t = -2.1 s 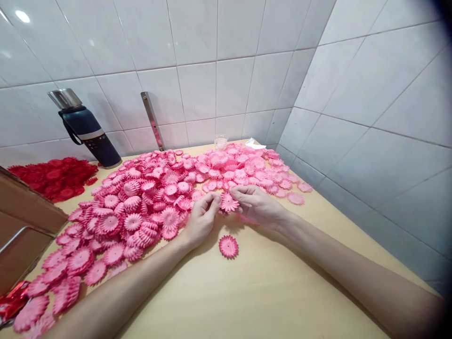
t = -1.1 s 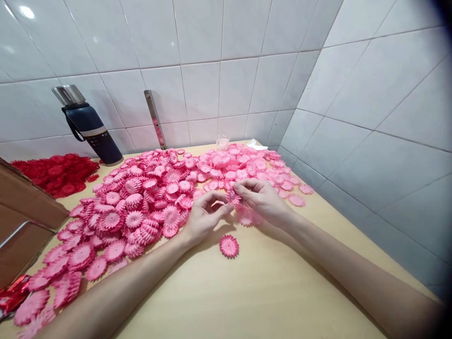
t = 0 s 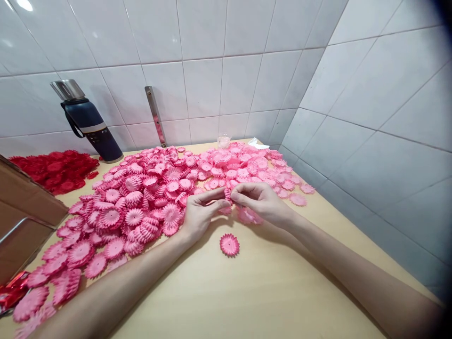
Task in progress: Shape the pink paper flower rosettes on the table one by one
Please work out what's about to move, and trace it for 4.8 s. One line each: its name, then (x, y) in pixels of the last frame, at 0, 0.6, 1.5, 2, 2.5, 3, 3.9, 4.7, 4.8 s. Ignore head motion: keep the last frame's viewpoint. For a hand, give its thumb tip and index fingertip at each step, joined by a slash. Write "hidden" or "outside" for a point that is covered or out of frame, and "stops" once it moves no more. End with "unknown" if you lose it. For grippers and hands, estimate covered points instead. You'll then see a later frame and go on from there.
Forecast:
pink paper rosette: (228, 194) (230, 195) (230, 197) (228, 198) (236, 200) (230, 197) stops
left hand: (231, 201)/(226, 188) (232, 200)/(230, 198) (228, 197)/(228, 200) (227, 195)/(226, 199) (224, 195)/(218, 203) (237, 203)/(229, 202) (230, 199)/(224, 206) (227, 193)/(223, 209) (227, 193)/(222, 210)
right hand: (232, 196)/(233, 203) (234, 199)/(234, 207) (234, 195)/(238, 204) (233, 197)/(241, 208) (240, 191)/(249, 200) (233, 201)/(242, 206) (233, 199)/(244, 208) (231, 188)/(241, 200) (231, 187)/(241, 200)

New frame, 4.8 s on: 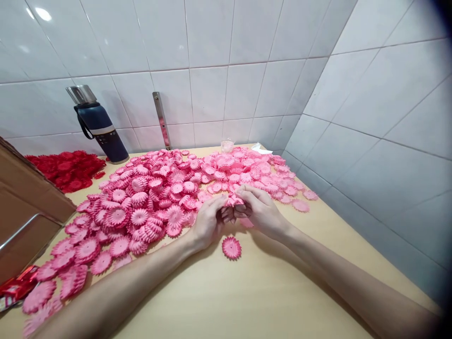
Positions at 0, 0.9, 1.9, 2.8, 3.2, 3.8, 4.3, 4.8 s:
pink paper rosette: (234, 201) (239, 193) (225, 191) (233, 187) (231, 191) (228, 193) (233, 193) (237, 197)
right hand: (235, 191)/(244, 203) (244, 194)/(258, 206) (229, 193)/(223, 195) (239, 189)/(231, 181) (237, 194)/(228, 188) (233, 198)/(227, 191) (240, 191)/(235, 195) (240, 195)/(237, 200)

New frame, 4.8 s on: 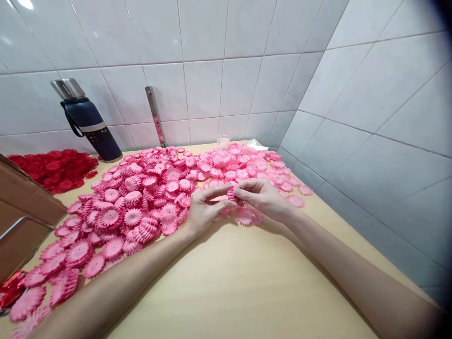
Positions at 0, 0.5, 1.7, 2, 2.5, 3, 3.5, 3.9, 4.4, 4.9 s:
pink paper rosette: (232, 195) (239, 189) (236, 236) (228, 229) stops
left hand: (236, 205)/(232, 186) (231, 199)/(227, 189) (242, 219)/(242, 225) (233, 199)/(225, 190) (227, 193)/(225, 186) (233, 195)/(228, 199) (232, 194)/(229, 197) (230, 192)/(227, 199) (229, 192)/(227, 199) (226, 189)/(226, 195)
right hand: (236, 193)/(233, 197) (243, 177)/(245, 189) (242, 183)/(259, 178) (234, 193)/(240, 189) (235, 193)/(238, 187) (234, 192)/(240, 189) (236, 191)/(242, 188) (235, 193)/(240, 188) (235, 191)/(240, 187) (240, 186)/(237, 187)

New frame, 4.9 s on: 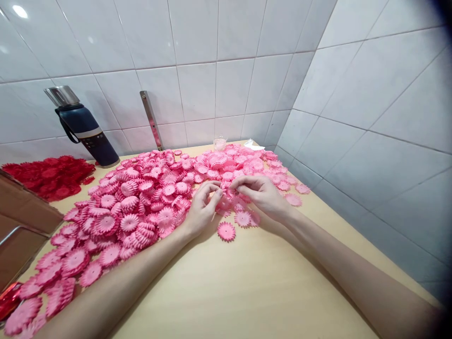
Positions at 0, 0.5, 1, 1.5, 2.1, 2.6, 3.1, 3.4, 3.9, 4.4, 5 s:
light pink paper rosette: (225, 190) (214, 188) (223, 189) (222, 190) (223, 190) (223, 190) (225, 189) (225, 189) (212, 188) (222, 190) (223, 191)
right hand: (236, 188)/(233, 189) (248, 172)/(251, 169) (229, 192)/(229, 188) (233, 186)/(236, 184) (234, 184)/(241, 184) (235, 183)/(242, 183) (234, 184)/(243, 185) (229, 192)/(239, 191) (252, 168)/(269, 176) (229, 190)/(244, 194) (235, 182)/(251, 187)

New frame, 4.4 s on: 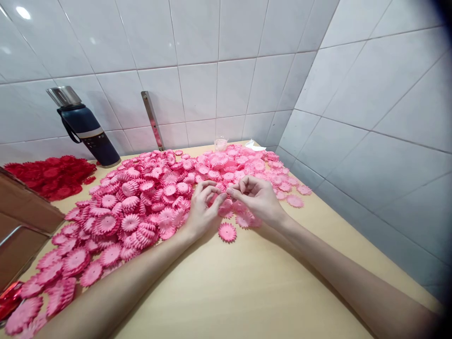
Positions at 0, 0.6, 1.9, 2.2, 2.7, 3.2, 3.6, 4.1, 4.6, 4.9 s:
left hand: (226, 195)/(224, 198) (224, 193)/(225, 198) (221, 194)/(222, 201) (221, 192)/(221, 198) (226, 195)/(227, 200) (223, 195)/(225, 200) (220, 192)/(219, 185) (226, 195)/(224, 197) stops
right hand: (230, 190)/(246, 195) (237, 182)/(252, 188) (247, 175)/(265, 182) (250, 180)/(242, 184) (230, 191)/(231, 198) (232, 188)/(233, 195) (245, 174)/(243, 176) (229, 193)/(231, 186) (228, 195)/(232, 190) (231, 190)/(236, 190)

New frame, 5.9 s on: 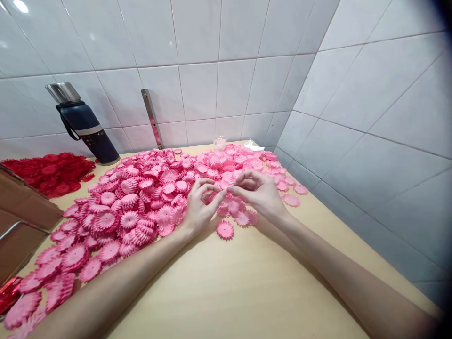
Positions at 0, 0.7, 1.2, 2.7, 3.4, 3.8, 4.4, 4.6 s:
light pink paper rosette: (224, 188) (224, 189) (225, 190) (218, 187) (224, 189) (225, 190) (211, 187) (212, 188)
left hand: (224, 194)/(222, 194) (224, 194)/(226, 196) (224, 194)/(226, 196) (221, 190)/(216, 186) (224, 193)/(225, 195) (225, 194)/(226, 195) (213, 189)/(214, 192) (218, 189)/(213, 182)
right hand: (229, 188)/(238, 184) (228, 190)/(234, 189) (229, 190)/(234, 189) (236, 182)/(243, 180) (229, 188)/(235, 187) (229, 191)/(233, 190) (251, 170)/(260, 174) (244, 175)/(252, 175)

